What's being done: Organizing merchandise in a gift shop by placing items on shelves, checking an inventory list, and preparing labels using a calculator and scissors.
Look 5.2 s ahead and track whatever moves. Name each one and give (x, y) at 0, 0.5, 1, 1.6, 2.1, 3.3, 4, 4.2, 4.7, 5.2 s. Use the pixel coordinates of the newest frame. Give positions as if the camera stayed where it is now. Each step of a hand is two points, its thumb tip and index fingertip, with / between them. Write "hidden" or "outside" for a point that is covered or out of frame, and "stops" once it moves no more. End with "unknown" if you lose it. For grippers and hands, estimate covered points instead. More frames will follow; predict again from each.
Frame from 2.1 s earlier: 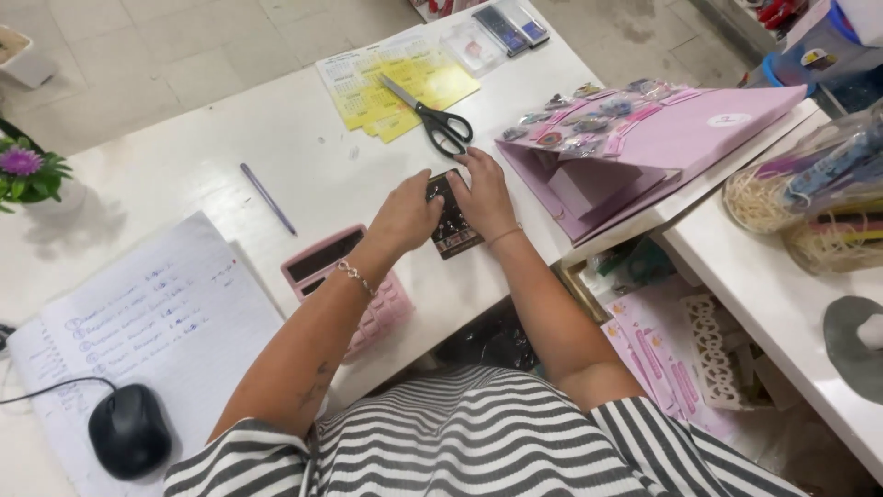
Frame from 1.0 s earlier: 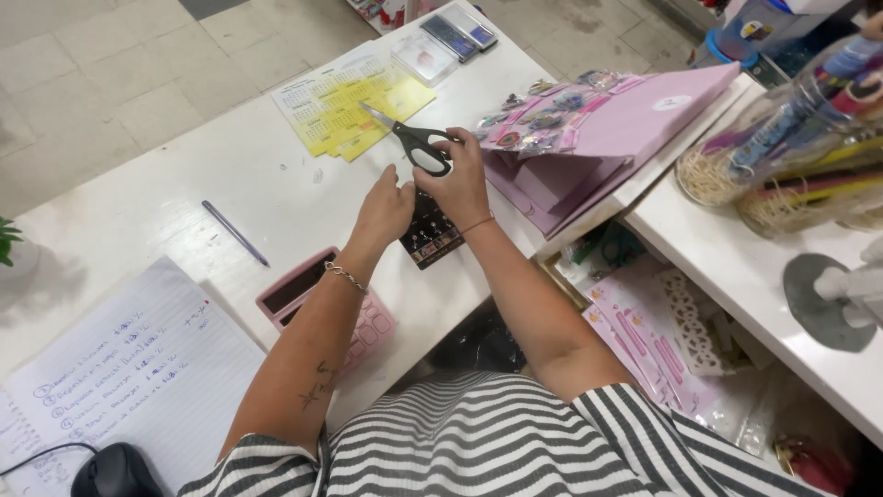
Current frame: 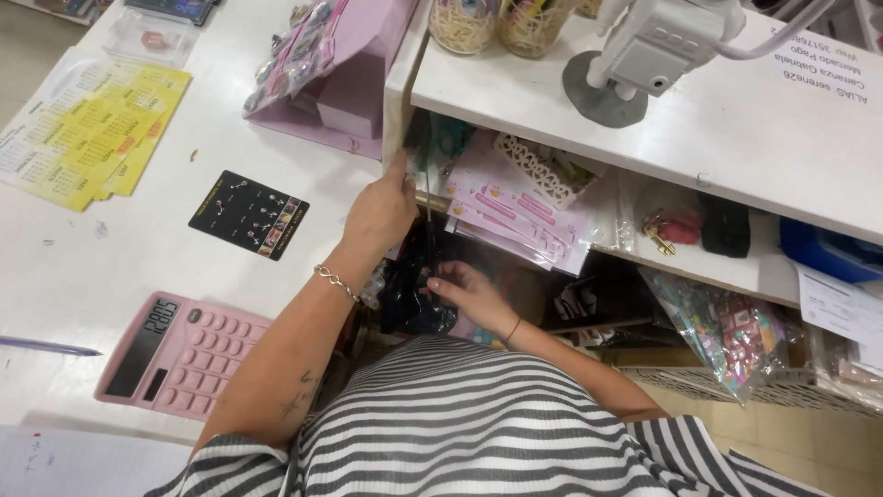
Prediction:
large black-handled scissors: (429, 251) (414, 244) hidden hidden hidden (411, 151) hidden hidden hidden hidden
small turquoise scissors: (451, 135) (451, 135) (451, 135) hidden hidden (492, 206) (859, 455) outside outside outside
left hand: (409, 187)/(401, 156) (425, 185)/(418, 183) (404, 197)/(413, 176) (394, 203)/(405, 179) (396, 184)/(407, 160) (453, 236)/(447, 205) (809, 426)/(800, 415) outside outside outside
right hand: (426, 281)/(433, 270) (414, 251)/(417, 250) (403, 203)/(401, 187) (417, 161)/(409, 148) (429, 157)/(431, 156) (509, 214)/(512, 199) (842, 494)/(841, 492) outside outside outside

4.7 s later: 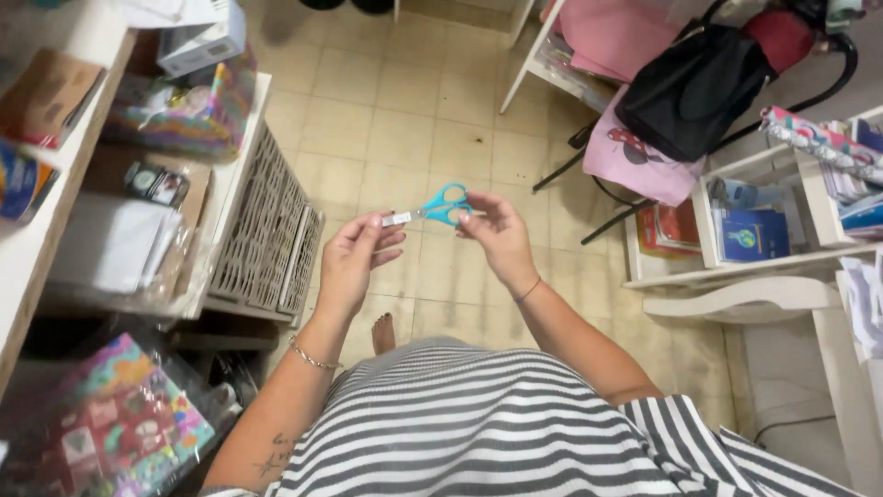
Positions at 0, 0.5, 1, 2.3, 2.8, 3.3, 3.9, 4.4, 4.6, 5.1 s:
small turquoise scissors: (430, 211) outside outside outside outside hidden hidden hidden hidden hidden
left hand: (378, 218)/(388, 212) (463, 31)/(469, 36) outside outside outside outside outside outside outside outside
right hand: (463, 217)/(471, 193) (540, 12)/(551, 1) outside outside outside outside outside outside outside outside

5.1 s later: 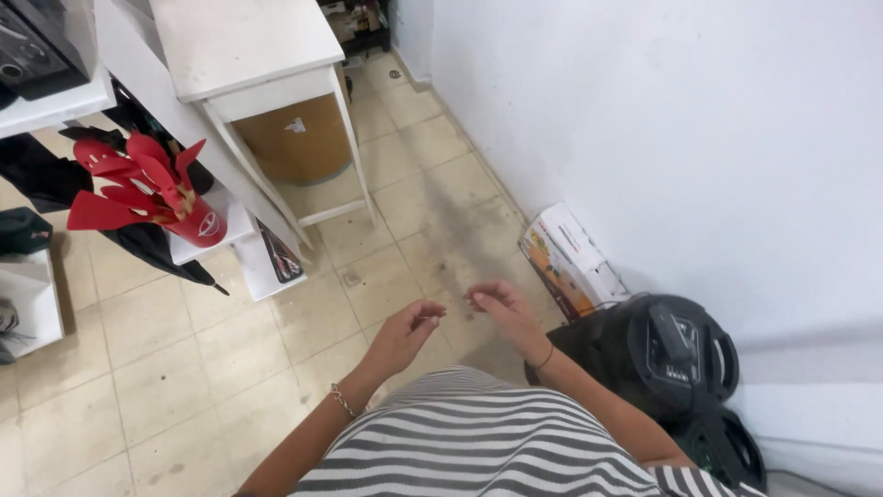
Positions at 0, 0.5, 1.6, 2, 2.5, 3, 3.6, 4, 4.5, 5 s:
roll of white price labels: hidden hidden outside outside outside outside (461, 29) (494, 136) (512, 315) outside
left hand: (436, 318)/(444, 309) (388, 100)/(395, 99) outside outside outside outside (462, 22)/(463, 58) (499, 143)/(500, 175) (506, 314)/(522, 355) outside
right hand: (474, 294)/(469, 288) (426, 85)/(422, 89) outside outside outside outside (459, 23)/(459, 33) (471, 123)/(479, 134) (506, 314)/(513, 330) outside

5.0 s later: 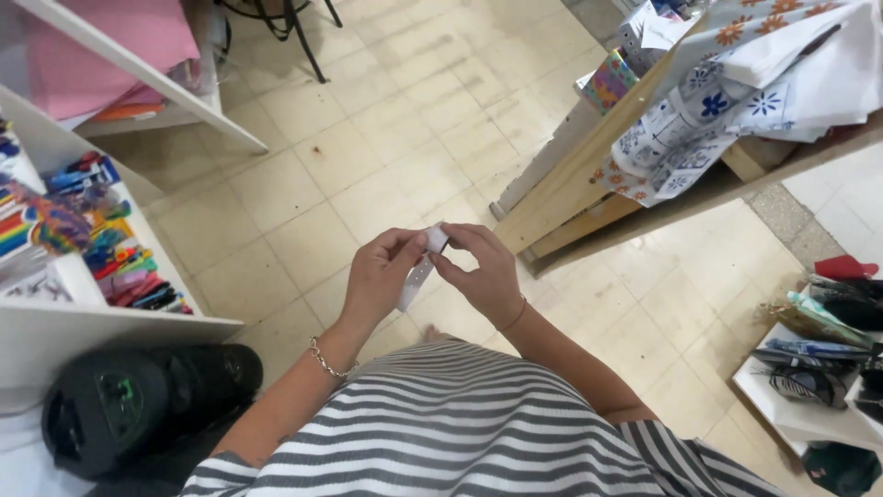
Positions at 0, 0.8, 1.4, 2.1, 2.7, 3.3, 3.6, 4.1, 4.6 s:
roll of white price labels: (435, 240) outside outside outside outside outside outside outside outside
left hand: (425, 236)/(428, 239) outside outside outside outside outside outside outside outside
right hand: (431, 256)/(445, 226) outside outside outside outside outside outside outside outside

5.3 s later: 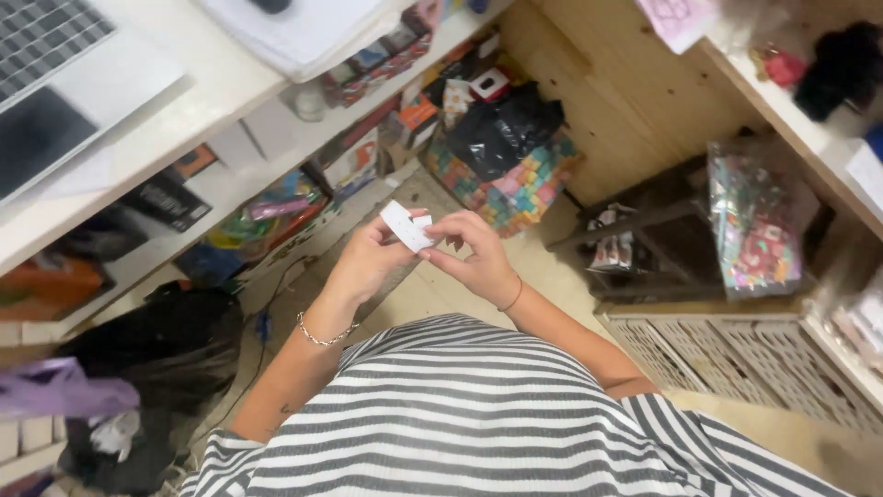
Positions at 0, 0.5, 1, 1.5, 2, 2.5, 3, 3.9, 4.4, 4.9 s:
roll of white price labels: (410, 228) (549, 184) (577, 84) (649, 61) (680, 48) (673, 17) (684, 8) outside (715, 16) (719, 34)
left hand: (425, 247)/(421, 212) (530, 219)/(533, 179) (574, 112)/(581, 80) (640, 83)/(666, 38) (681, 65)/(703, 34) (677, 23)/(684, 8) (686, 4)/(690, 8) outside outside (698, 23)/(729, 8)
right hand: (421, 253)/(425, 230) (545, 200)/(562, 174) (588, 93)/(593, 85) (652, 76)/(666, 64) (681, 56)/(723, 23) (662, 50)/(686, 27) (678, 14)/outside outside outside/(720, 11) (709, 43)/(729, 28)

